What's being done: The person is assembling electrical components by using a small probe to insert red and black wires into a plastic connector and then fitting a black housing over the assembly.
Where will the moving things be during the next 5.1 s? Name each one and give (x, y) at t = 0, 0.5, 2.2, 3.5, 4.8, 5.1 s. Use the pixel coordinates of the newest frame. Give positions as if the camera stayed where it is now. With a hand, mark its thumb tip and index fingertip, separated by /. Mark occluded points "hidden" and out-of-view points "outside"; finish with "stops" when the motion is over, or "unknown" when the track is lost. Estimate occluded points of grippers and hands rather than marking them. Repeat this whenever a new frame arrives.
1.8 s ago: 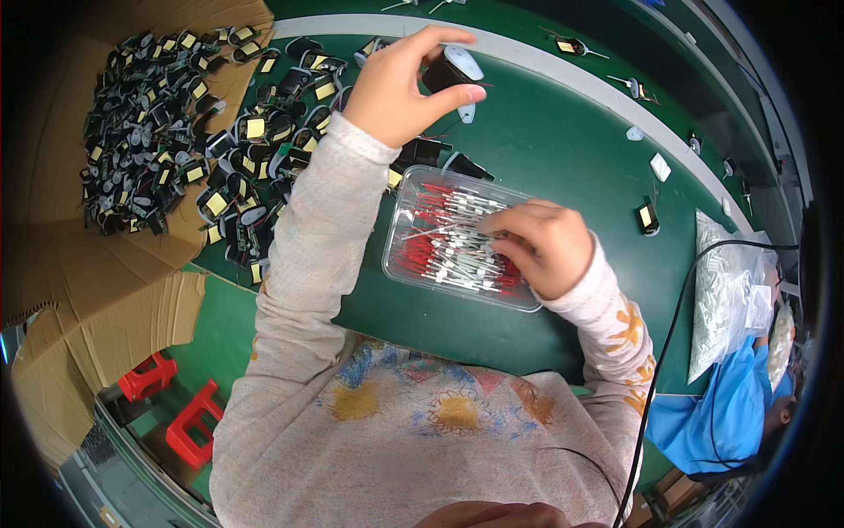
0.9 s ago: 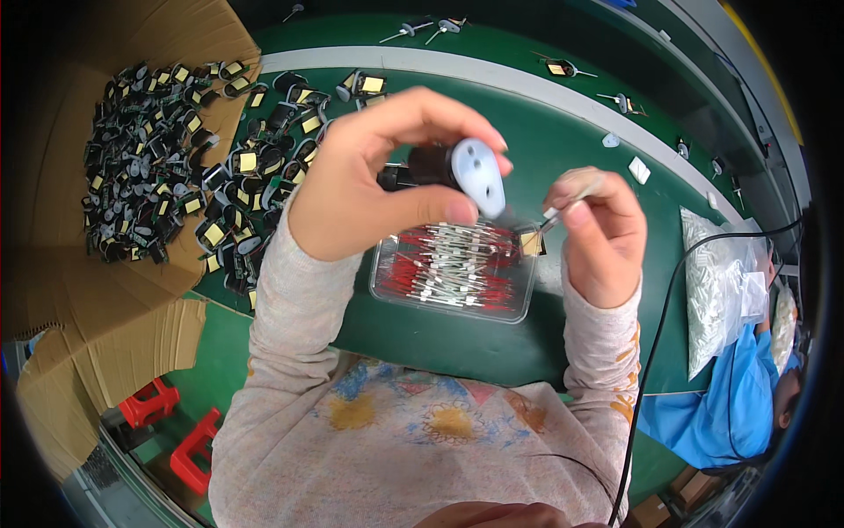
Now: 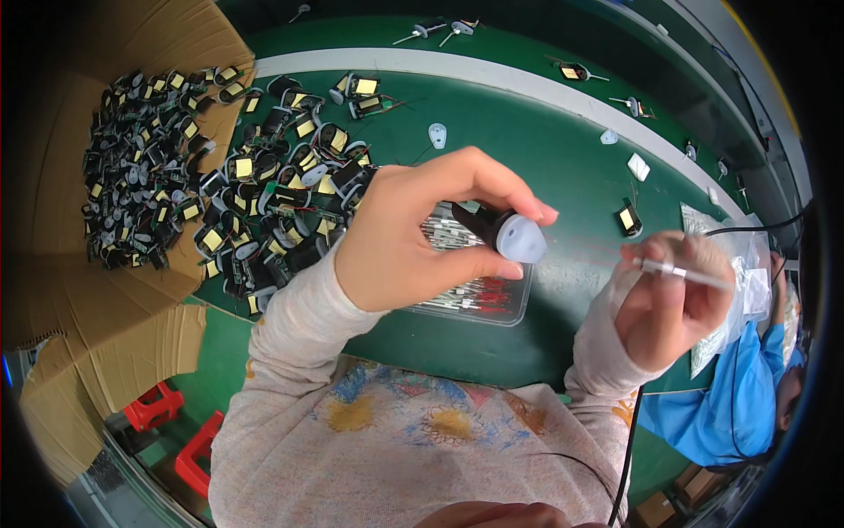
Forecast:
black housing with grey cap: (505, 232) (523, 245) (544, 267) (553, 273) (547, 281) (545, 280)
metal probe with red wires: (670, 271) (642, 292) (613, 345) (606, 351) (625, 351) (606, 355)
left hand: (519, 286)/(525, 211) (515, 278)/(513, 223) (514, 276)/(505, 233) (512, 267)/(523, 238) (491, 263)/(515, 242) (497, 263)/(513, 240)
right hand: (658, 277)/(678, 236) (606, 307)/(631, 280) (559, 332)/(604, 328) (548, 335)/(593, 337) (563, 337)/(601, 316) (548, 341)/(586, 327)

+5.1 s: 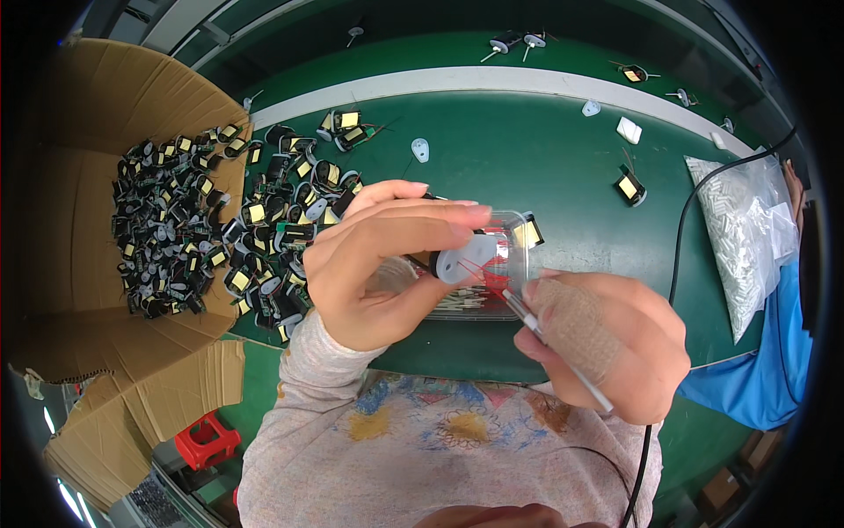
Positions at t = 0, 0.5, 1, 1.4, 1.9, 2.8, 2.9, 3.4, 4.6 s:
black housing with grey cap: (456, 259) (458, 268) (446, 276) (420, 238) (391, 195) (472, 70) (501, 40) (474, 51) (474, 51)
metal probe with red wires: (538, 327) (516, 280) (501, 276) (488, 223) (468, 153) (479, 46) (483, 30) (452, 55) (452, 55)
black housing with grey cap: (352, 136) (352, 136) (352, 136) (352, 136) (352, 136) hidden hidden hidden (405, 253)
left hand: (462, 257)/(458, 231) (479, 288)/(473, 242) (479, 298)/(458, 264) (457, 244)/(433, 207) (431, 187)/(424, 171) (362, 124)/(350, 103) (370, 150)/(367, 137) (357, 147)/(351, 129) (424, 298)/(427, 237)
right hand: (527, 327)/(545, 304) (528, 284)/(531, 262) (544, 296)/(525, 256) (522, 226)/(517, 191) (490, 161)/(492, 128) (483, 71)/(498, 42) (498, 41)/(520, 17) (460, 273)/(449, 253) (536, 222)/(526, 179)

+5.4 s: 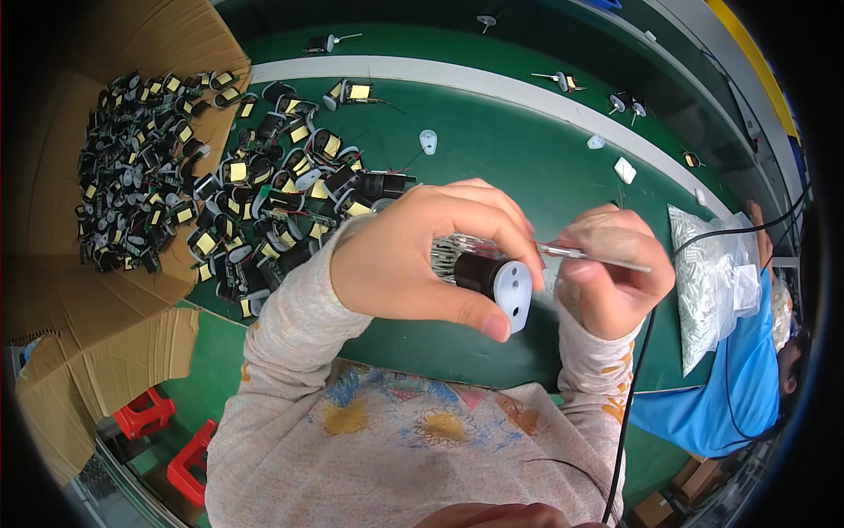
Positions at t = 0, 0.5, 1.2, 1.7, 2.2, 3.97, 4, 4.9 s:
black housing with grey cap: (496, 284) (520, 247) (519, 243) (518, 240) (523, 242) (530, 267) (533, 263) (501, 199)
metal probe with red wires: (583, 256) (625, 301) (598, 310) (589, 308) (593, 311) (585, 275) (584, 274) (572, 209)
left hand: (499, 354)/(527, 282) (523, 282)/(528, 217) (505, 258)/(514, 219) (495, 247)/(503, 218) (497, 246)/(506, 220) (524, 294)/(525, 241) (523, 293)/(522, 242) (505, 219)/(489, 182)
right hand: (554, 265)/(575, 241) (614, 304)/(635, 296) (570, 314)/(602, 303) (557, 310)/(591, 303) (558, 315)/(594, 303) (553, 285)/(575, 266) (553, 282)/(576, 263) (556, 206)/(555, 199)

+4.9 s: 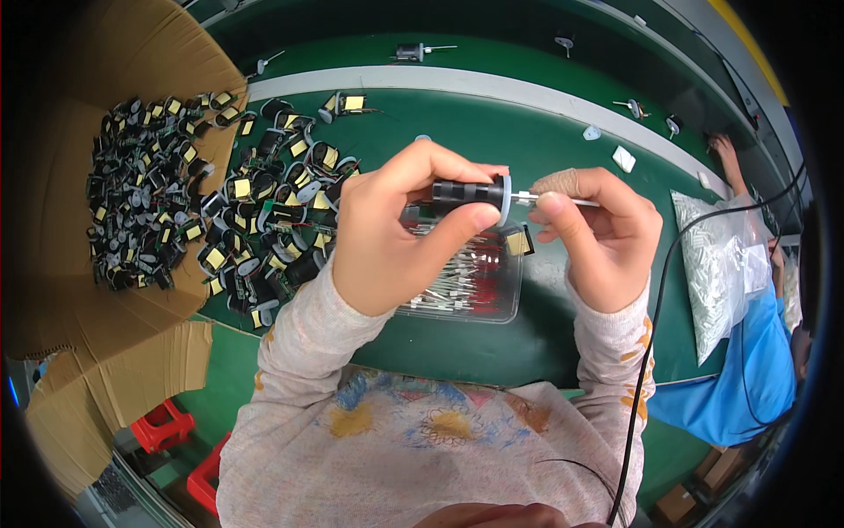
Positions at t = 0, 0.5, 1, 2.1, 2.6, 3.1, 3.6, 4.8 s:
black housing with grey cap: (475, 195) (512, 50) stops
metal probe with red wires: (549, 199) (540, 55) (529, 71) stops
black housing with grey cap: (382, 193) (382, 193) hidden (405, 139) (398, 146) (441, 187) (483, 218) (483, 218)
metal probe with red wires: hidden hidden hidden hidden hidden (593, 205) (597, 258) (553, 282)
left hand: (490, 216)/(472, 181) (377, 156)/(375, 148) (382, 197)/(387, 186) (433, 159)/(439, 116) (424, 165)/(429, 107) (453, 214)/(465, 157) (485, 251)/(491, 193) (474, 243)/(479, 194)
right hand: (541, 198)/(541, 191) (540, 51)/(539, 52) (467, 264)/(458, 246) (481, 266)/(466, 247) (488, 271)/(451, 245) (591, 215)/(611, 169) (581, 263)/(625, 241) (532, 289)/(569, 263)

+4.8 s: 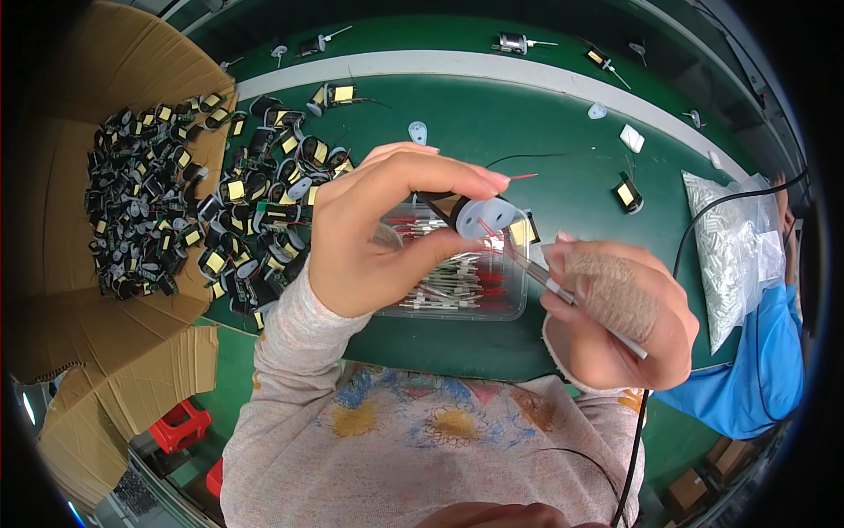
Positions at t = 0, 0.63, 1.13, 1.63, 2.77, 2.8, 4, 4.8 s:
black housing with grey cap: (477, 216) (476, 222) (474, 221) (469, 222) (477, 230) (476, 230) (472, 242) (470, 260)
metal probe with red wires: (557, 288) (559, 296) (560, 294) (552, 298) (560, 300) (559, 300) (529, 292) (523, 269)
left hand: (471, 241)/(472, 189) (473, 241)/(477, 193) (473, 238)/(478, 196) (472, 237)/(476, 195) (470, 251)/(471, 200) (470, 252)/(470, 201) (470, 255)/(474, 205) (497, 287)/(471, 259)
right hand: (534, 293)/(574, 270) (537, 293)/(575, 293) (554, 284)/(589, 286) (534, 300)/(574, 291) (539, 293)/(575, 302) (539, 292)/(574, 299) (533, 283)/(553, 282) (554, 283)/(550, 250)

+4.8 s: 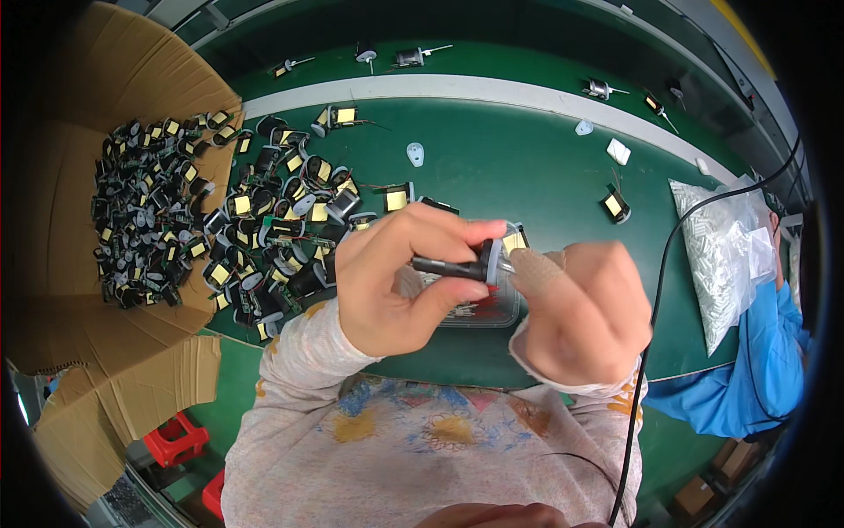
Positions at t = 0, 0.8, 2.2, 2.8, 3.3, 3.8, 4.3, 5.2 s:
black housing with grey cap: (462, 264) (443, 126) (545, 57) stops
metal probe with red wires: (509, 268) (467, 117) (545, 71) stops
black housing with grey cap: (397, 198) hidden (334, 159) (463, 261) (455, 224) (463, 247) (461, 246) (459, 258)
metal probe with red wires: hidden hidden hidden (527, 201) (627, 233) (572, 271) (538, 310) (509, 267)
left hand: (487, 287)/(461, 260) (430, 129)/(410, 89) (351, 178)/(334, 115) (468, 312)/(489, 256) (471, 266)/(475, 208) (475, 273)/(472, 220) (469, 267)/(462, 222) (472, 277)/(459, 258)
right hand: (540, 282)/(531, 248) (489, 111)/(478, 111) (474, 213)/(469, 158) (526, 207)/(553, 114) (632, 244)/(634, 209) (563, 282)/(580, 249) (522, 313)/(548, 279) (535, 309)/(532, 248)

